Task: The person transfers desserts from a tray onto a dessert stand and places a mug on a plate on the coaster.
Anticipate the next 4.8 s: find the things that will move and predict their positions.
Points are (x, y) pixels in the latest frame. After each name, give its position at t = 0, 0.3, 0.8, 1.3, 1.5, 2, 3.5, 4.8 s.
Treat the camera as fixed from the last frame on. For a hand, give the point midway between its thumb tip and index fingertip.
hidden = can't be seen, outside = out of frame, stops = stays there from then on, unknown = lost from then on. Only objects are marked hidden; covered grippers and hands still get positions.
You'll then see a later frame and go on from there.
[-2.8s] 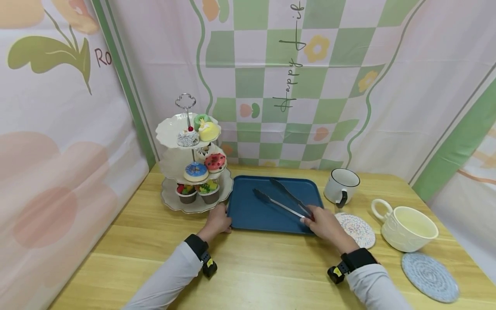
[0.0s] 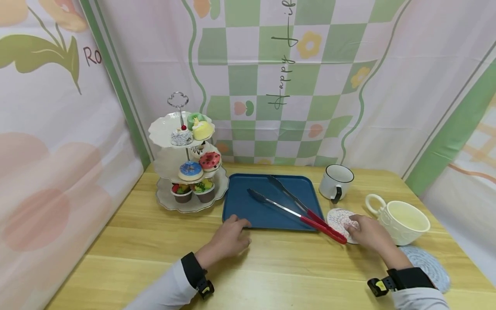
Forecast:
white speckled coaster: (344, 226) (346, 226) (346, 226) (346, 228) (348, 228) (353, 229) (340, 231) (269, 253)
left hand: (259, 235) (266, 245) (273, 254) (275, 258) (276, 259) (278, 262) (275, 265) (255, 249)
right hand: (359, 224) (364, 226) (368, 226) (373, 226) (372, 229) (380, 227) (368, 226) (292, 245)

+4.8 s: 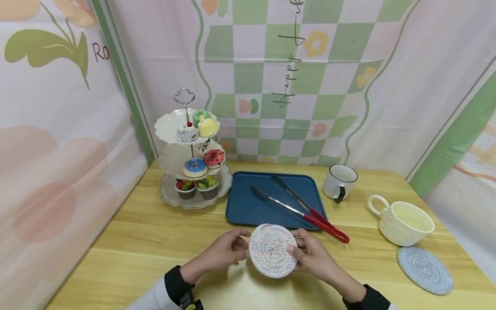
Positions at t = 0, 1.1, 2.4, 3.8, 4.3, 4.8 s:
white speckled coaster: (273, 251) (261, 253) (202, 243) (158, 238) stops
left hand: (258, 246) (255, 246) (197, 238) (148, 238) (146, 237) (155, 227)
right hand: (295, 244) (285, 246) (248, 247) (241, 250) (244, 250) (247, 250)

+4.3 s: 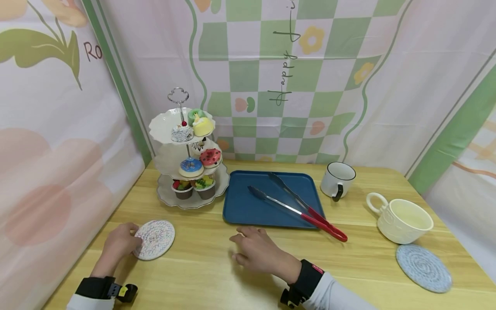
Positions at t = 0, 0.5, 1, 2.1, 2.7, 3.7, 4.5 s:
left hand: (143, 238) (151, 228) (171, 230) (223, 237) (235, 239) (255, 241) (264, 244)
right hand: (240, 250) (244, 250) (252, 246) (301, 220) (337, 207) (346, 195) (350, 195)

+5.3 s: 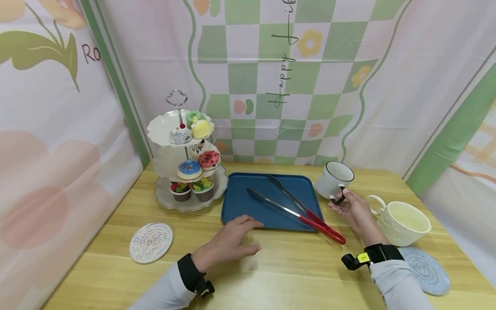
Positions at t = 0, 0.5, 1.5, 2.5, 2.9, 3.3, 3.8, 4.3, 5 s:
white mug with black handle: (335, 180) (325, 180) (297, 207) (264, 236) (262, 238) (256, 233) (243, 230) (221, 227) (188, 225)
left hand: (270, 238) (279, 239) (281, 224) (270, 231) (269, 233) (263, 231) (248, 226) (226, 223) (193, 221)
right hand: (350, 195) (346, 197) (332, 223) (303, 245) (301, 246) (297, 241) (284, 252) (263, 253) (236, 251)

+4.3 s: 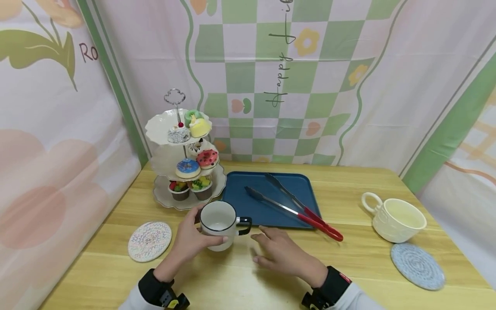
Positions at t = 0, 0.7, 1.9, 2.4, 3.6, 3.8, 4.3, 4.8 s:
white mug with black handle: (219, 225) (187, 223) (144, 227) stops
left hand: (225, 221) (192, 220) (147, 224) (145, 226) (152, 218) (162, 215) (196, 217) (215, 225)
right hand: (261, 251) (235, 248) (218, 252) (221, 254) (237, 248) (243, 245) (262, 241) (275, 241)

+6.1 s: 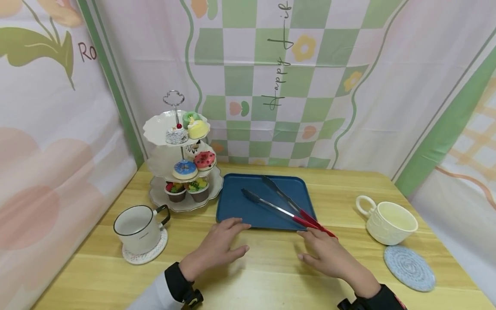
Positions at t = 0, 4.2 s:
left hand: (257, 239) (308, 252)
right hand: (308, 247) (425, 252)

